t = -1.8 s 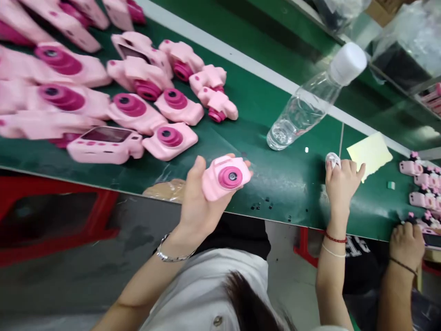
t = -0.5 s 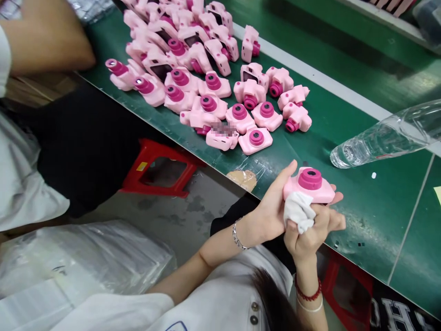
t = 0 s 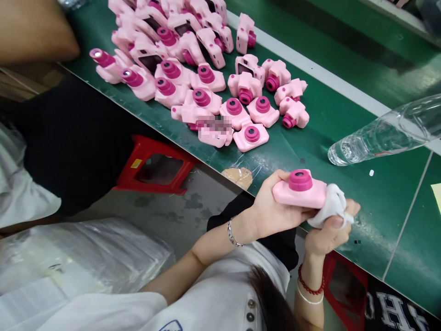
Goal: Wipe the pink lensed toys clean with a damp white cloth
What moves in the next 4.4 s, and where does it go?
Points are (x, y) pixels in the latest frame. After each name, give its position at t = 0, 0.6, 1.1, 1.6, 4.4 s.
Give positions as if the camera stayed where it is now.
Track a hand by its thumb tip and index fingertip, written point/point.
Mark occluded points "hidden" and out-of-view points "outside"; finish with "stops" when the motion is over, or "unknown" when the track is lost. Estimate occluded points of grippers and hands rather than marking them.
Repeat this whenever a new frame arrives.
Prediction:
pink toy camera: (300, 190) (300, 217) (297, 191) (303, 189) (314, 205)
white cloth: (332, 206) (339, 220) (323, 212) (318, 225) (342, 193)
left hand: (294, 174)/(309, 178) (309, 239)/(321, 196) (315, 203)/(322, 180) (308, 167)/(313, 173) (314, 228)/(321, 183)
right hand: (335, 217)/(318, 212) (354, 220)/(325, 213) (330, 218)/(310, 217) (324, 228)/(312, 230) (350, 199)/(326, 187)

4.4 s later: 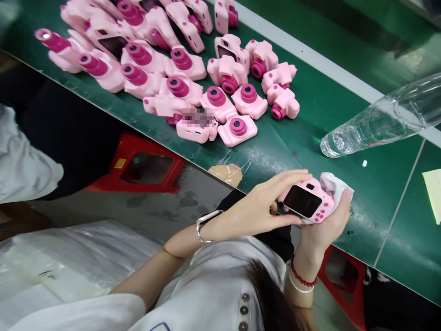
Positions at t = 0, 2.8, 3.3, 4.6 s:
pink toy camera: (307, 200) (298, 209) (281, 202) (296, 177)
white cloth: (336, 187) (333, 190) (324, 203) (328, 218)
left hand: (307, 224)/(314, 177) (298, 231)/(292, 193) (283, 230)/(295, 186) (274, 152)/(313, 175)
right hand: (344, 193)/(319, 181) (341, 179)/(328, 196) (332, 213)/(311, 190) (342, 230)/(311, 217)

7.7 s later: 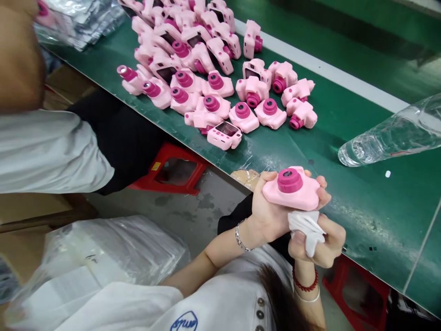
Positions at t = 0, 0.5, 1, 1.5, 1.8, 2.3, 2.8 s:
pink toy camera: (291, 189) (293, 195) (291, 192) (295, 196) (293, 194) (294, 199) (293, 202)
white cloth: hidden (337, 222) (323, 222) (342, 232) (332, 225) (346, 229) (361, 232)
left hand: (275, 175)/(302, 169) (275, 179)/(304, 179) (277, 177)/(300, 177) (280, 177)/(303, 172) (268, 179)/(298, 169) (271, 179)/(301, 166) (285, 216)/(317, 155)

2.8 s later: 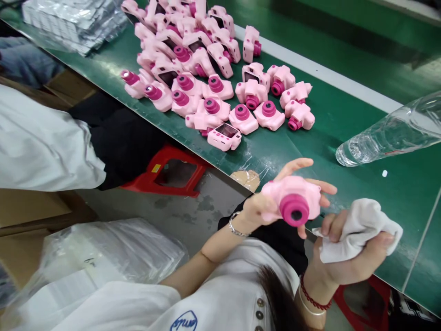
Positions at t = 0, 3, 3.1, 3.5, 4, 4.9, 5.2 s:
pink toy camera: (292, 200) (304, 245) (302, 243) (306, 242) (303, 241) (300, 206) (305, 208)
white cloth: (360, 229) hidden (345, 225) (344, 211) (354, 227) (328, 204) (340, 194)
left hand: (285, 213)/(316, 155) (299, 276)/(329, 200) (300, 272)/(332, 199) (304, 272)/(327, 200) (300, 294)/(329, 195) (312, 289)/(323, 171) (333, 267)/(328, 177)

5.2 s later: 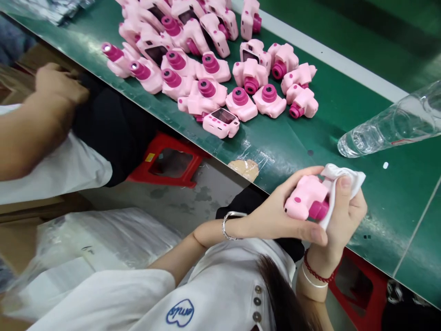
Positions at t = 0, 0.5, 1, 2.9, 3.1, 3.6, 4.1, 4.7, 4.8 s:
pink toy camera: (307, 199) (299, 203) (301, 203) (288, 189) (287, 186) (301, 193) (301, 180) (318, 170) (316, 178)
white cloth: (342, 185) (329, 195) (355, 201) hidden (321, 218) (333, 216) (346, 214) (348, 183) (348, 194)
left hand: (335, 257)/(330, 168) (333, 254)/(329, 174) (294, 170)/(324, 172) (286, 166)/(305, 169) (287, 164)/(305, 168) (316, 161)/(320, 161) (295, 151)/(308, 160) (333, 190)/(318, 151) (327, 197)/(318, 156)
right hand: (340, 179)/(323, 184) (318, 196)/(315, 210) (381, 177)/(358, 192) unknown

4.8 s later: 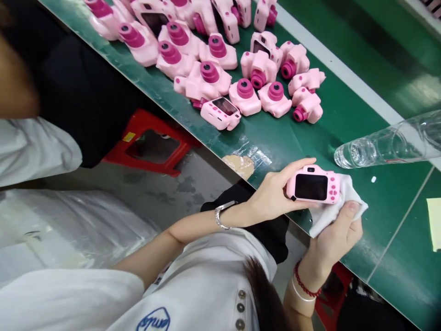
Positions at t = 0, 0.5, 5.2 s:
white cloth: (341, 204) (310, 231) hidden
pink toy camera: (307, 81) (307, 81) (316, 113)
left hand: (323, 205)/(317, 164) (314, 197)/(319, 168) (341, 117)/(324, 109)
right hand: (354, 205)/(333, 199) (319, 250)/(294, 236) unknown

